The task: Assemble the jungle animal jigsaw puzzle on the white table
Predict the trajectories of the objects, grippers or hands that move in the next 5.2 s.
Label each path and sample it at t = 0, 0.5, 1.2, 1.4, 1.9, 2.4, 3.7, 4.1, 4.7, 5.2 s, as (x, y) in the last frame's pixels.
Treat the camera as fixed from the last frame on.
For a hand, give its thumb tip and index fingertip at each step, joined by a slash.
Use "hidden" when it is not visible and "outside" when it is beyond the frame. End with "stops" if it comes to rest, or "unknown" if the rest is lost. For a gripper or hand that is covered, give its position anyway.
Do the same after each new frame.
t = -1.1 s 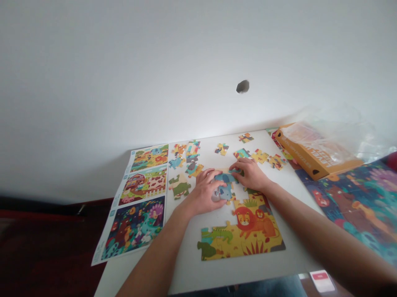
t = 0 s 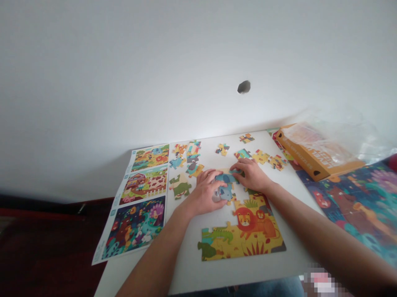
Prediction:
yellow puzzle piece: (261, 157) (261, 157) (261, 157) (261, 157) (257, 154) (255, 155) (241, 185) (249, 154) (255, 154) (255, 154)
yellow, red and brown puzzle piece: (277, 162) (277, 162) (277, 162) (277, 162) (277, 162) (277, 162) (277, 162) (273, 163) (269, 165) (243, 189)
right hand: (234, 174)/(231, 171) (242, 162)/(242, 158) (276, 149)/(272, 146) (282, 161)/(279, 156) (256, 157)/(261, 146) (256, 156)/(259, 153) (246, 183)/(244, 179) (254, 154)/(257, 152) (265, 166)/(273, 159) (242, 182)/(239, 177)

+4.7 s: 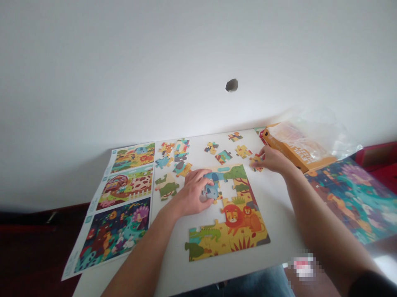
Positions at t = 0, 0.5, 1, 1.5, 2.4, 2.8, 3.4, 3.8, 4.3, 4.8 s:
yellow, red and brown puzzle piece: (256, 163) (231, 187) (230, 187) (228, 190) (227, 189) (218, 189) (206, 181) (196, 170) (206, 173) (191, 167)
left hand: (211, 198)/(214, 187) (211, 199)/(214, 187) (211, 199)/(214, 187) (212, 199)/(214, 187) (213, 198)/(215, 185) (214, 196)/(219, 178) (200, 182)/(207, 180) (196, 173)/(197, 168) (202, 175)/(205, 168) (177, 168)/(176, 159)
right hand: (252, 164)/(260, 156) (230, 180)/(228, 175) (234, 191)/(230, 179) (232, 193)/(231, 179) (232, 198)/(230, 180) (225, 190)/(226, 180) (221, 191)/(220, 179) (218, 192)/(216, 180) (221, 174)/(218, 165) (222, 174)/(219, 170)

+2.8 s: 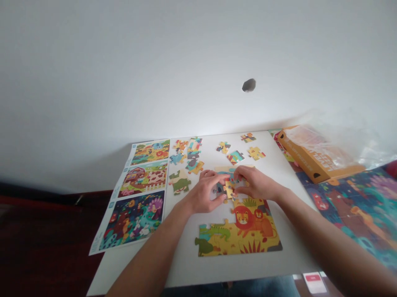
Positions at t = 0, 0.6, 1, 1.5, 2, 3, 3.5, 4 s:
yellow, red and brown puzzle piece: (230, 189) (218, 179) (208, 168) (218, 172) (204, 164) stops
blue elephant body puzzle piece: (177, 158) (177, 158) (177, 158) (177, 158) (174, 158) (182, 160) (222, 177) (232, 169)
left hand: (224, 195)/(230, 178) (211, 180)/(218, 179) (207, 171)/(208, 166) (213, 174)/(216, 167) (189, 165)/(189, 156) (183, 165)/(178, 151) (219, 178)/(216, 163) (223, 192)/(228, 185)
right hand: (235, 191)/(237, 181) (231, 191)/(230, 179) (229, 192)/(226, 180) (232, 174)/(229, 164) (233, 174)/(230, 170) (235, 173)/(232, 170) (230, 177)/(229, 170) (236, 173)/(235, 160)

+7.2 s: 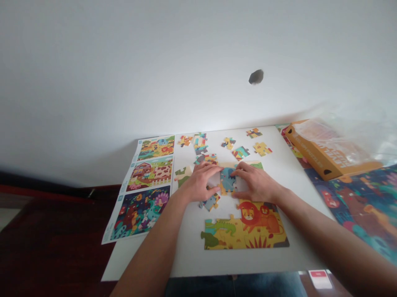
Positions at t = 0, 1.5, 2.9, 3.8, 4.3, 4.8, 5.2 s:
blue elephant face puzzle piece: (210, 202) (210, 202) (208, 204) (212, 181) (211, 184) stops
left hand: (218, 188)/(224, 170) (217, 187)/(221, 183) (209, 170)/(220, 169) (208, 172)/(213, 173) (214, 194)/(218, 180) (215, 194)/(220, 178) (215, 192)/(221, 176)
right hand: (234, 195)/(232, 177) (234, 191)/(232, 171) (215, 213)/(213, 202) (227, 190)/(224, 170) (236, 188)/(229, 174) (236, 189)/(229, 175) (243, 182)/(229, 174)

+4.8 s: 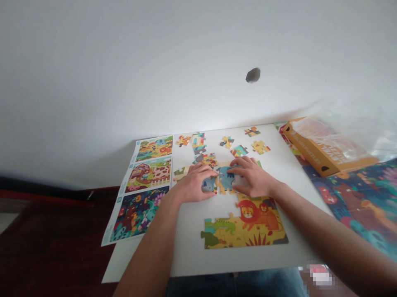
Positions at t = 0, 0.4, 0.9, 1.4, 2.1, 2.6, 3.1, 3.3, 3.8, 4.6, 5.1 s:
blue elephant face puzzle piece: (210, 184) (210, 184) (202, 207) (200, 206) (198, 200) (239, 174) (244, 182) stops
left hand: (214, 193)/(219, 177) (214, 191)/(220, 175) (209, 186)/(206, 182) (203, 205)/(201, 199) (197, 207)/(193, 197) (230, 173)/(237, 167) (227, 178)/(236, 175) (227, 178)/(236, 176) (227, 178)/(237, 175) (233, 182)/(237, 174) (235, 185)/(238, 180)
right hand: (235, 187)/(228, 174) (242, 180)/(228, 173) (239, 176)/(230, 174) (248, 161)/(242, 162) (250, 156)/(246, 158) (242, 170)/(255, 172) (243, 174)/(257, 180) (243, 173)/(256, 180) (243, 175)/(255, 187) (244, 177)/(257, 186) (245, 181)/(260, 186)

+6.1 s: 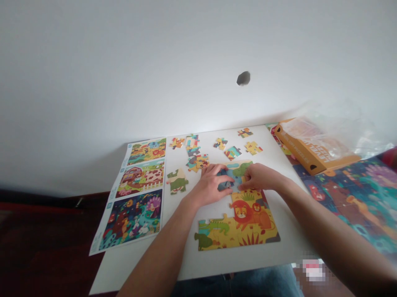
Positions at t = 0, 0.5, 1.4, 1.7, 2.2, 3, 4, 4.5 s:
left hand: (231, 191)/(233, 184) (234, 194)/(235, 174) (231, 183)/(234, 173) (204, 166)/(209, 161) (204, 166)/(208, 160) (205, 163)/(202, 153) (220, 201)/(225, 181) unknown
right hand: (240, 188)/(254, 189) (245, 177)/(257, 181) (244, 175)/(256, 179) (244, 175)/(257, 179) (244, 162)/(245, 161) (242, 161)/(239, 155) (245, 155)/(243, 152) (245, 155)/(242, 153)

